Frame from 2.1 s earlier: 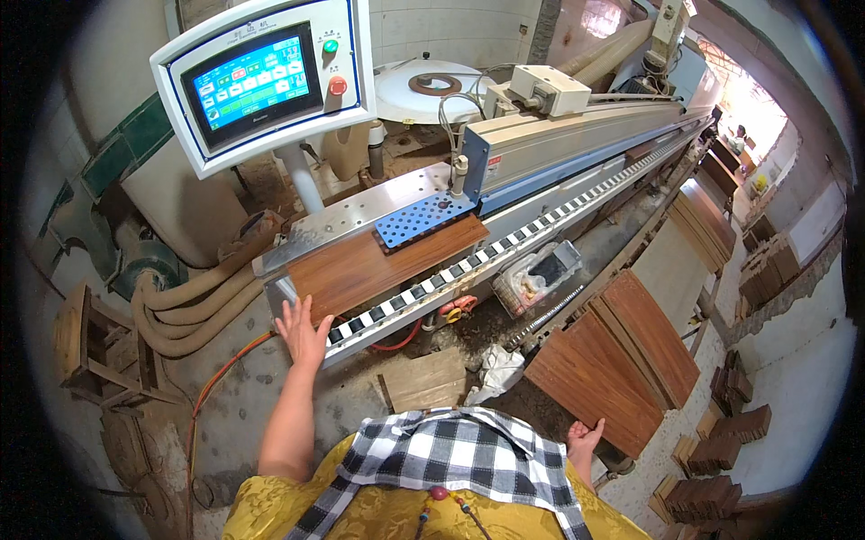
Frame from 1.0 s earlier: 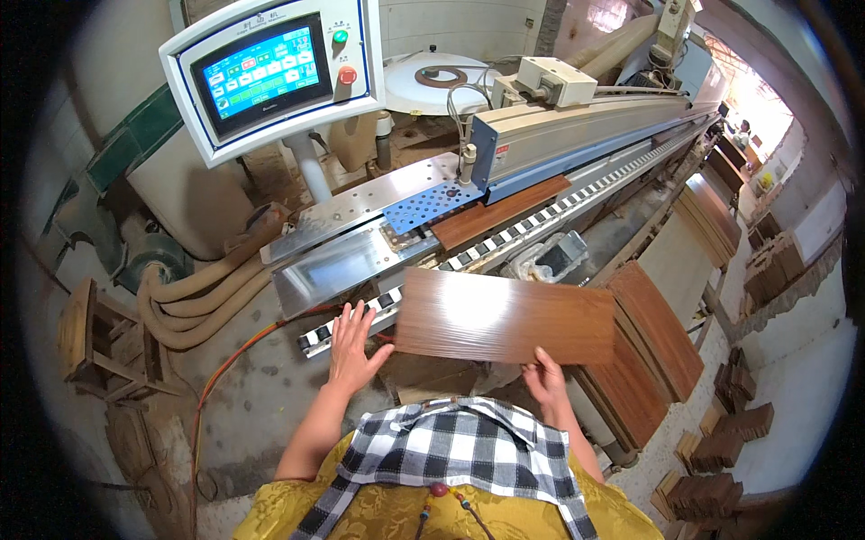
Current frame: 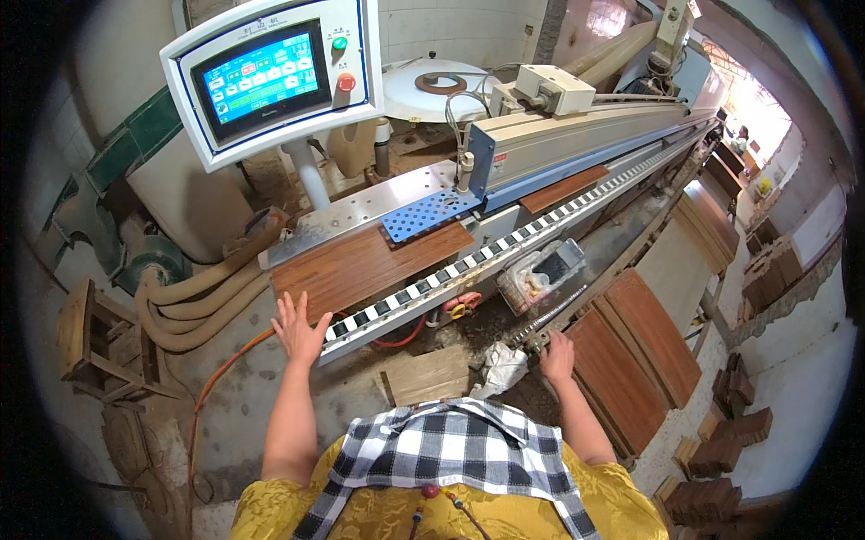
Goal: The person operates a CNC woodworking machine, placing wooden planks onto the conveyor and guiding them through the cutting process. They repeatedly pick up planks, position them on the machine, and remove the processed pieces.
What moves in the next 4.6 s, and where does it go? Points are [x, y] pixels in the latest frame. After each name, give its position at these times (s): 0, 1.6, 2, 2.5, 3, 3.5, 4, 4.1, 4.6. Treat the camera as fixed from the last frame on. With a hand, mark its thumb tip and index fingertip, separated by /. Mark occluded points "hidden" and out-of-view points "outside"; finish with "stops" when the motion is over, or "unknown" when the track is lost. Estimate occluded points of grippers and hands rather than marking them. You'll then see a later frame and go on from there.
reddish-brown wooden plank: [370, 266] [370, 266] [368, 264] [380, 256] [431, 242] [615, 160] stops
reddish-brown wooden plank: [611, 378] [599, 382] [600, 382] [600, 383] [600, 385] [581, 368] [415, 315] [383, 309] [365, 265]
left hand: [327, 317]/[301, 294] [315, 323]/[293, 302] [307, 327]/[288, 308] [318, 321]/[297, 300] [371, 294]/[349, 271] [367, 325]/[353, 298] [366, 369]/[348, 334] [345, 366]/[324, 334] [332, 319]/[307, 296]
right hand: [542, 351]/[547, 331] [583, 397]/[570, 402] [587, 400]/[571, 403] [607, 417]/[589, 417] [614, 423]/[599, 422] [598, 405]/[596, 403] [466, 337]/[467, 336] [436, 332]/[437, 332] [494, 345]/[495, 337]

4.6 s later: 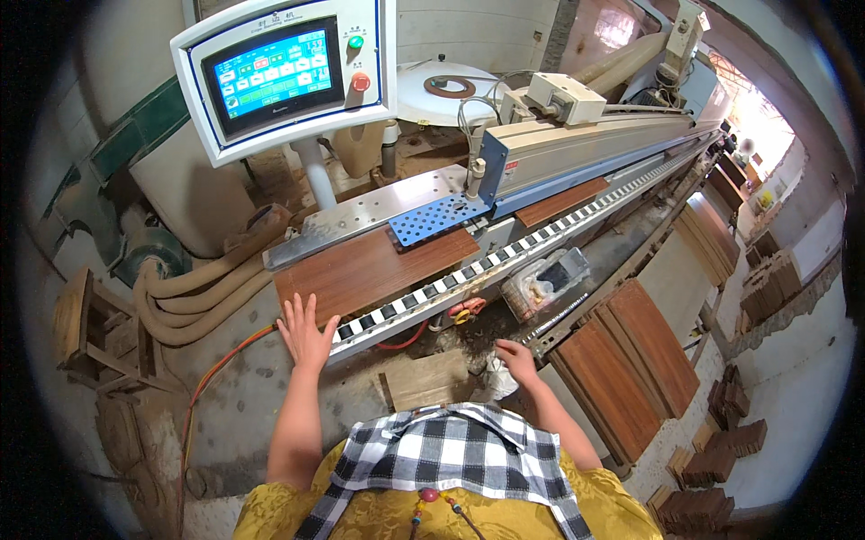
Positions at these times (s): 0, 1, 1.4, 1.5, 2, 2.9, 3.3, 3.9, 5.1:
reddish-brown wooden plank: [376, 270] [393, 268] [386, 269] [385, 270] [382, 272] [410, 258] [448, 248] [638, 171] [638, 171]
reddish-brown wooden plank: [610, 387] [611, 386] [608, 390] [608, 389] [596, 392] [595, 392] [596, 393] [525, 339] [384, 269]
left hand: [335, 321]/[310, 297] [333, 318]/[310, 295] [332, 318]/[309, 295] [332, 319]/[310, 295] [314, 329]/[293, 307] [344, 315]/[317, 290] [385, 296]/[363, 271] [398, 351]/[380, 314] [330, 322]/[304, 299]
right hand: [497, 351]/[497, 343] [554, 390]/[555, 369] [593, 407]/[578, 411] [599, 409]/[587, 414] [581, 407]/[567, 408] [606, 426]/[588, 428] [607, 425]/[593, 427] [556, 374]/[552, 370] [548, 361]/[551, 341]

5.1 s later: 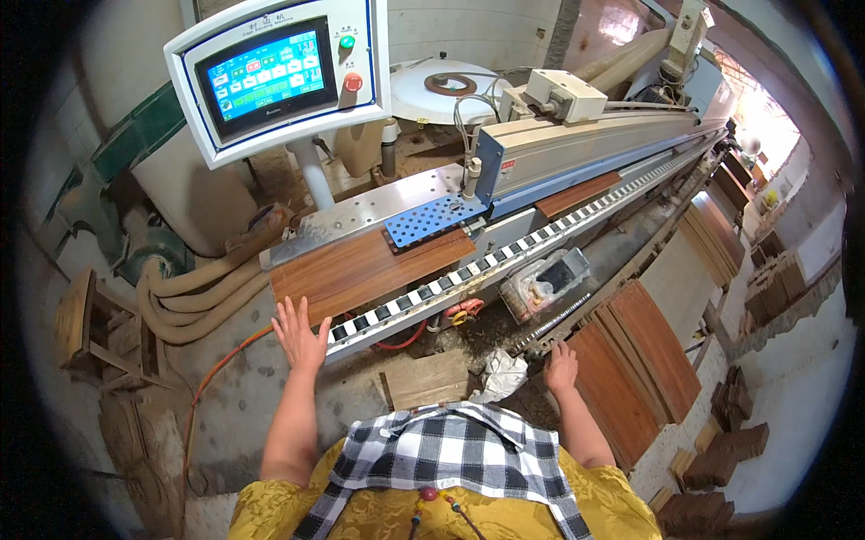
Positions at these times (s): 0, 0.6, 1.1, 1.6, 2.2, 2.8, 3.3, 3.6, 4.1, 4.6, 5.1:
reddish-brown wooden plank: [372, 273] [398, 269] [385, 279] [360, 286] [365, 276] [435, 255] [643, 185] stops
reddish-brown wooden plank: [611, 391] [614, 390] [607, 396] [595, 398] [594, 397] [595, 396] [595, 389] [529, 348] [384, 330] [371, 276] [383, 274]
left hand: [326, 321]/[301, 298] [326, 320]/[301, 298] [325, 320]/[301, 298] [319, 323]/[298, 300] [310, 326]/[291, 306] [364, 301]/[344, 281] [366, 328]/[350, 303] [392, 363]/[377, 328] [345, 367]/[327, 336] [333, 321]/[311, 298] [332, 315]/[310, 293]
right hand: [548, 364]/[551, 344] [554, 380]/[554, 362] [588, 406]/[574, 412] [578, 408]/[565, 414] [593, 418]/[576, 422] [603, 428]/[587, 430] [598, 418]/[593, 417] [551, 378]/[548, 375] [428, 342]/[426, 341] [504, 362]/[501, 356] [561, 371]/[564, 347]

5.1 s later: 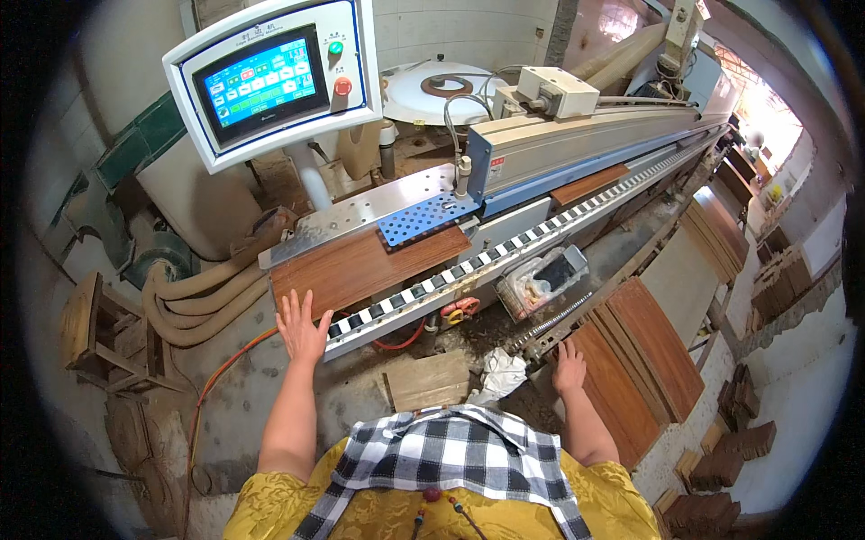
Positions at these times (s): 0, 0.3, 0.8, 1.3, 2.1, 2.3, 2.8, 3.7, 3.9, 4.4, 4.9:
reddish-brown wooden plank: [369, 270] [370, 269] [371, 269] [365, 270] [368, 267] [383, 260] [434, 244] [511, 213] stops
reddish-brown wooden plank: [612, 391] [612, 391] [608, 394] [603, 398] [593, 397] [593, 395] [594, 394] [378, 323] [347, 311] [352, 269] [366, 268]
right hand: [560, 370]/[562, 346] [561, 364]/[559, 344] [549, 393]/[553, 377] [596, 414]/[585, 415] [596, 428]/[581, 431] [602, 433]/[587, 433] [605, 433]/[593, 435] [459, 345]/[458, 346] [422, 336]/[419, 336] [505, 358]/[504, 352] [561, 364]/[564, 342]

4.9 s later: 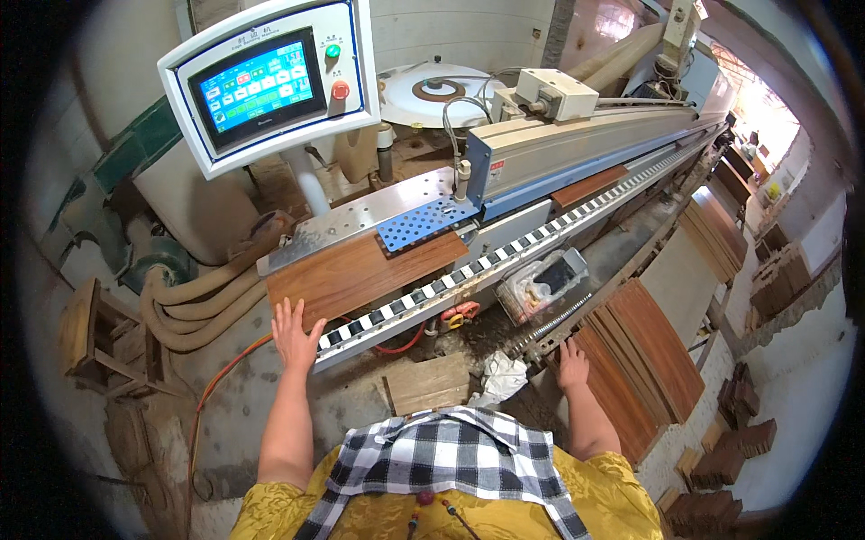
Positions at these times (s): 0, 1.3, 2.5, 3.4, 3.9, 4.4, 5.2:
reddish-brown wooden plank: [365, 277] [360, 278] [413, 260] [468, 238] stops
reddish-brown wooden plank: [614, 390] [607, 398] [593, 398] [473, 327] [367, 299] [365, 275] [369, 284]
left hand: [322, 322]/[298, 302] [321, 323]/[299, 303] [337, 313]/[318, 293] [379, 365]/[363, 326] [315, 345]/[298, 322] [324, 320]/[300, 303] [317, 323]/[297, 303]
right hand: [561, 365]/[564, 344] [593, 417]/[581, 419] [592, 434]/[579, 433] [511, 361]/[506, 361] [402, 326]/[395, 325] [476, 364]/[470, 367] [476, 419]/[471, 406]

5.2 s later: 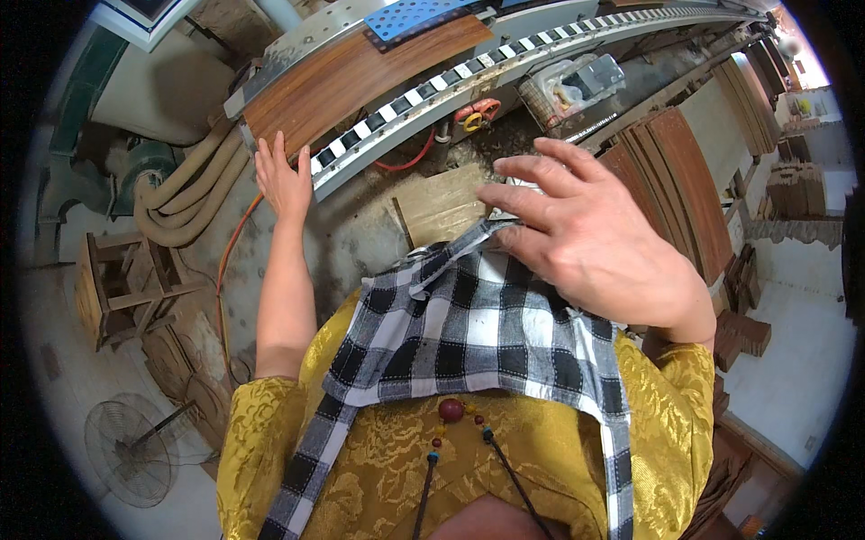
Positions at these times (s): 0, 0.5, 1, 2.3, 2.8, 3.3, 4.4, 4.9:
reddish-brown wooden plank: [362, 84] [362, 81] [361, 77] [358, 75] [388, 65] [446, 39] [562, 9] [562, 9]
reddish-brown wooden plank: [635, 189] [635, 189] [635, 189] [635, 189] [635, 189] [635, 189] [638, 234] [634, 234]
white paper tissue: hidden hidden [495, 244] hidden [754, 477] [650, 387] hidden hidden
right hand: [530, 252]/[521, 231] [507, 259]/[511, 245] [533, 244]/[527, 233] unknown

